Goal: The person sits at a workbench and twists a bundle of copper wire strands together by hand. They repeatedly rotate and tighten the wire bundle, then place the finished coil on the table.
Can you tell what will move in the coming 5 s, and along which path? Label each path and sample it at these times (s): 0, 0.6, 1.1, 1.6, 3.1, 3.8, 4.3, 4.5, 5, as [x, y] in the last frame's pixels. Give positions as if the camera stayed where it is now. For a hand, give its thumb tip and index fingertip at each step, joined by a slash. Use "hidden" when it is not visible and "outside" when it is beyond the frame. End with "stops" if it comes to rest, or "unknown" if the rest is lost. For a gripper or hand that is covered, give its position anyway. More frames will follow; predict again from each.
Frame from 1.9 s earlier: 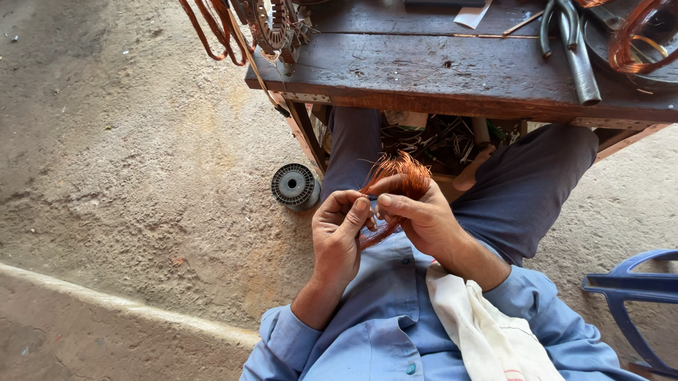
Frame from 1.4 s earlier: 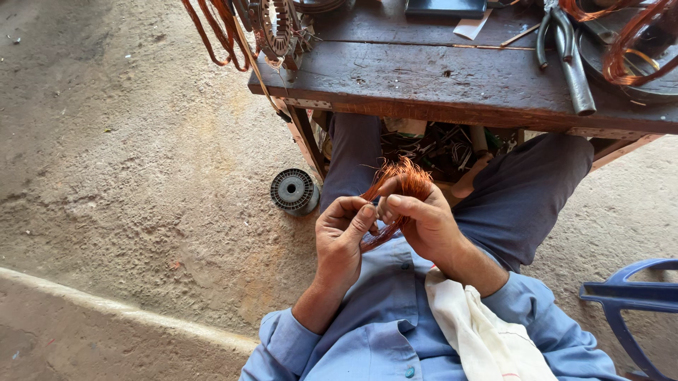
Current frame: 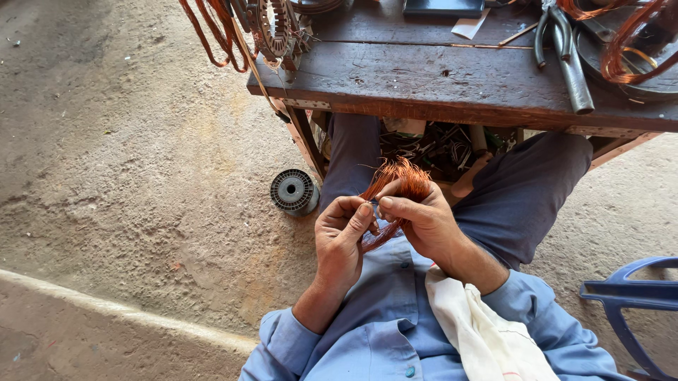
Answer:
copper wire coil: [394, 200] [395, 199] [394, 198] [395, 197] [411, 197] [417, 199] [418, 202] stops
left hand: [364, 209]/[366, 206] [367, 208]/[369, 206] [369, 208]/[373, 204] [370, 208]/[374, 202] [370, 197]/[374, 190] [381, 205]/[385, 199] [377, 207]/[377, 200] [379, 210]/[381, 200] [373, 205]/[374, 198]
right hand: [387, 201]/[382, 194] [388, 199]/[386, 195] [386, 198]/[385, 194] [387, 194]/[385, 189] [426, 191]/[419, 191] [413, 193]/[408, 187] [420, 206]/[419, 195] [412, 199]/[400, 187] [409, 199]/[405, 192]

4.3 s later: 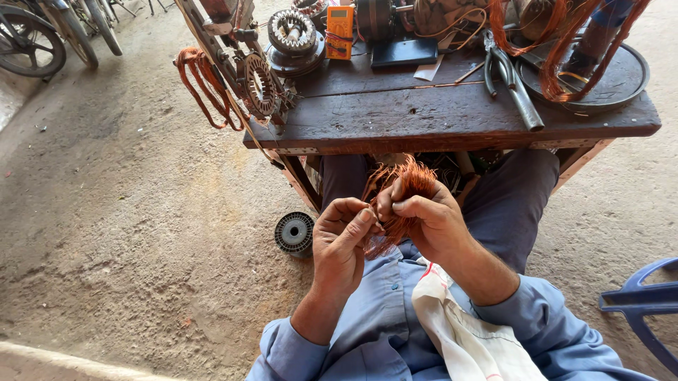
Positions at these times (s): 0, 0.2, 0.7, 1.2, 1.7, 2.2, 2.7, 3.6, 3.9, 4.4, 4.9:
copper wire coil: [399, 203] [399, 205] [396, 206] [398, 207] [397, 206] [407, 207] [413, 196] [409, 201] stops
left hand: [363, 213]/[363, 207] [365, 215]/[366, 207] [359, 211]/[359, 205] [362, 214]/[361, 208] [366, 214]/[366, 209] [373, 216]/[379, 211] [390, 214]/[394, 208] [372, 210]/[378, 205] [373, 209]/[379, 205] [378, 214]/[384, 207] [382, 216]/[387, 210]
right hand: [401, 206]/[399, 196] [394, 202]/[382, 192] [392, 203]/[387, 197] [392, 201]/[384, 191] [389, 198]/[381, 193] [415, 196]/[400, 192] [415, 194]/[403, 188] [410, 200]/[406, 195] [407, 205]/[399, 195] stops

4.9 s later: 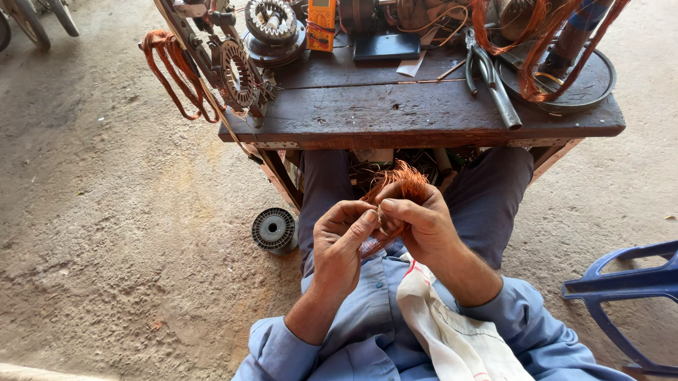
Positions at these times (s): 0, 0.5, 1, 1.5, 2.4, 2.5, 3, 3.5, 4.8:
copper wire coil: [393, 203] [394, 204] [393, 204] [394, 205] [392, 204] [392, 204] [392, 204] [391, 201] [345, 222]
left hand: [369, 216]/[374, 210] [370, 216]/[376, 211] [370, 215]/[375, 212] [369, 216]/[375, 212] [368, 216]/[372, 210] [367, 215]/[372, 210] [367, 215]/[372, 210] [373, 218]/[376, 213] [360, 183]/[363, 178]
right hand: [389, 202]/[382, 197] [389, 203]/[384, 197] [387, 202]/[381, 197] [391, 201]/[381, 195] [384, 202]/[379, 198] [385, 202]/[381, 199] [383, 203]/[380, 201] [382, 203]/[379, 200] [361, 193]/[323, 160]

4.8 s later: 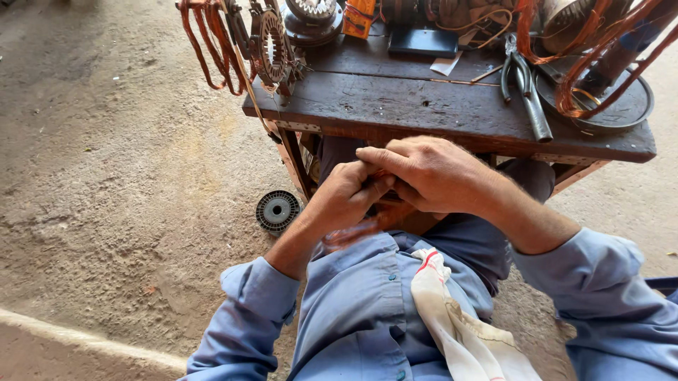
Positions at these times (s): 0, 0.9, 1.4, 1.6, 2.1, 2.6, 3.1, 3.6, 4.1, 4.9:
copper wire coil: [373, 215] [440, 187] [495, 137] [468, 155] [533, 101] [574, 55] [565, 76] [580, 68] [573, 89] [592, 53]
copper wire coil: [561, 21] [561, 21] [561, 21] [561, 21] [561, 21] [561, 21] [561, 21] [561, 21] [561, 21] [537, 21]
left hand: [393, 179]/[396, 174] [403, 157]/[397, 173] [463, 131]/[468, 129] [493, 115]/[508, 101] [503, 10]/[496, 34] [522, 8]/[527, 20] [534, 27]/[536, 41] [552, 13]/[555, 28] [545, 70]/[541, 84] outside
right hand: [393, 189]/[361, 152] [507, 172]/[489, 149] [555, 95]/[552, 82] [513, 103]/[505, 99] outside outside outside outside outside outside

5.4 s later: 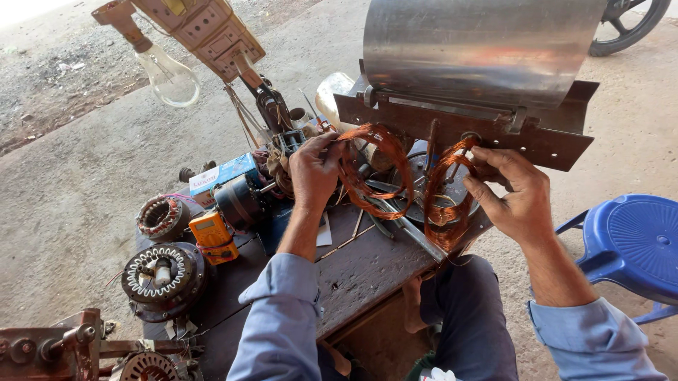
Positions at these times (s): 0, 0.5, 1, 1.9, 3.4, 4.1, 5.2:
copper wire coil: [452, 198] [458, 180] stops
copper wire coil: [374, 170] [336, 205] [313, 261] [310, 237] [316, 274] [302, 266] [315, 268]
left hand: [340, 143]/[336, 132] [281, 193]/[275, 183] [245, 256]/[241, 247] [262, 318]/[263, 303] [237, 278]/[254, 273] [219, 268]/[239, 251] [295, 267]/[297, 258]
right hand: [466, 181]/[475, 152] [454, 226]/[465, 200] [375, 286]/[367, 239] [323, 275]/[316, 272] [329, 293]/[303, 261] [309, 299]/[300, 280] [323, 258]/[321, 262]

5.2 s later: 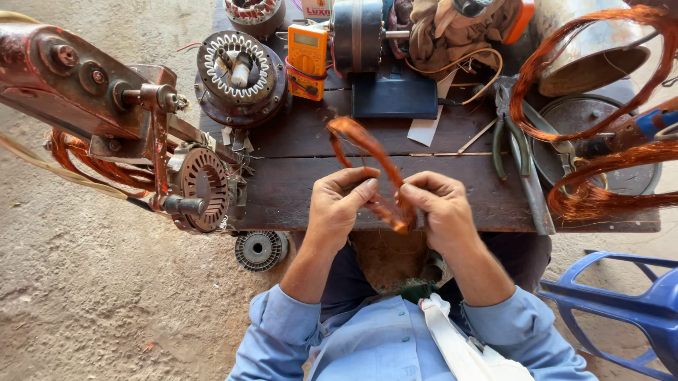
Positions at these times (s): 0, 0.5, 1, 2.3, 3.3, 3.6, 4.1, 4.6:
copper wire coil: [371, 175] [377, 182] [376, 174] [366, 194] [361, 200] stops
left hand: [374, 180]/[378, 171] [384, 186]/[390, 181] [379, 181]/[388, 174] [371, 192]/[372, 188] stops
right hand: [407, 188]/[401, 188] [409, 195]/[402, 193] [411, 191]/[405, 192] [406, 197]/[396, 198] [399, 206]/[390, 210] [392, 213]/[387, 214] [399, 198]/[389, 206] [411, 190]/[406, 194]

